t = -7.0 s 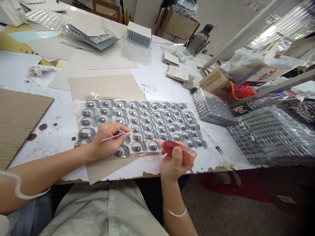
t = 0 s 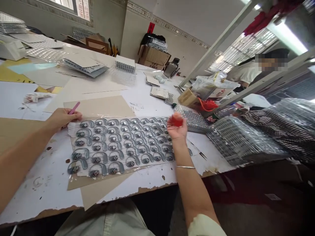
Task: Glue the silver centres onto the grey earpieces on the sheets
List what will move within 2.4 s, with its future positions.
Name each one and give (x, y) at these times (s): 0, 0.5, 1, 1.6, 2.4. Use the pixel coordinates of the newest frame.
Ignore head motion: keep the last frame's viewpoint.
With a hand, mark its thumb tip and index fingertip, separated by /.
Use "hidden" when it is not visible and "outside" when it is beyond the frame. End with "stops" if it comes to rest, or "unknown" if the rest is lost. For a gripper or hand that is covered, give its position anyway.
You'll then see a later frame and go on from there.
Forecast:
red glue squeeze bottle: (177, 121) (162, 121) stops
pink picker pen: hidden (72, 108) (72, 107) (71, 106) (81, 112)
right hand: (186, 118)/(179, 114) (170, 117)/(162, 116) stops

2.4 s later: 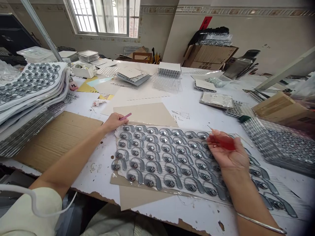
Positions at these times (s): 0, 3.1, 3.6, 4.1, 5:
red glue squeeze bottle: (223, 141) (228, 142) stops
right hand: (239, 138)/(222, 133) (237, 140)/(235, 139) (236, 140)/(233, 138) (242, 140)/(241, 137) (242, 140)/(251, 148)

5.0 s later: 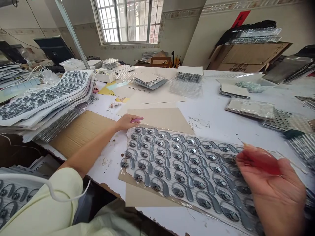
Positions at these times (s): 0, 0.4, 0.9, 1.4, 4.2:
pink picker pen: (136, 120) (142, 122) (141, 119) (141, 123) (124, 122)
left hand: (137, 124)/(142, 119) (141, 126)/(146, 121) (142, 125)/(143, 124) (137, 125)/(148, 121) (127, 123)/(128, 122)
right hand: (281, 159)/(295, 171) (284, 162)/(271, 151) (283, 162)/(271, 154) (281, 162)/(268, 150) (305, 163)/(283, 154)

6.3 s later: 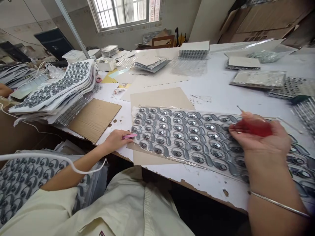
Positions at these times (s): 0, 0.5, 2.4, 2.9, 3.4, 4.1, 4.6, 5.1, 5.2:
pink picker pen: (129, 136) (124, 136) (131, 152) (131, 151) (130, 113) (135, 119) (132, 116) (134, 119) (131, 118)
left hand: (132, 139)/(133, 135) (128, 139)/(127, 134) (132, 153)/(136, 142) (132, 152)/(136, 142) (134, 114)/(133, 114) (140, 124)/(139, 122) (138, 123)/(136, 120) (137, 124)/(136, 123) (136, 125)/(135, 123)
right hand: (273, 121)/(257, 117) (273, 122)/(261, 121) (272, 122)/(260, 121) (272, 121)/(257, 119) (272, 121)/(259, 119) (274, 120)/(266, 116) (275, 122)/(263, 117) unknown

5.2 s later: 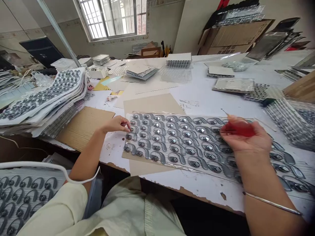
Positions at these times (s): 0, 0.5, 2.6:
pink picker pen: (125, 125) (128, 133) (141, 125)
left hand: (131, 132)/(129, 131) (130, 141)/(129, 136) (144, 130)/(141, 129)

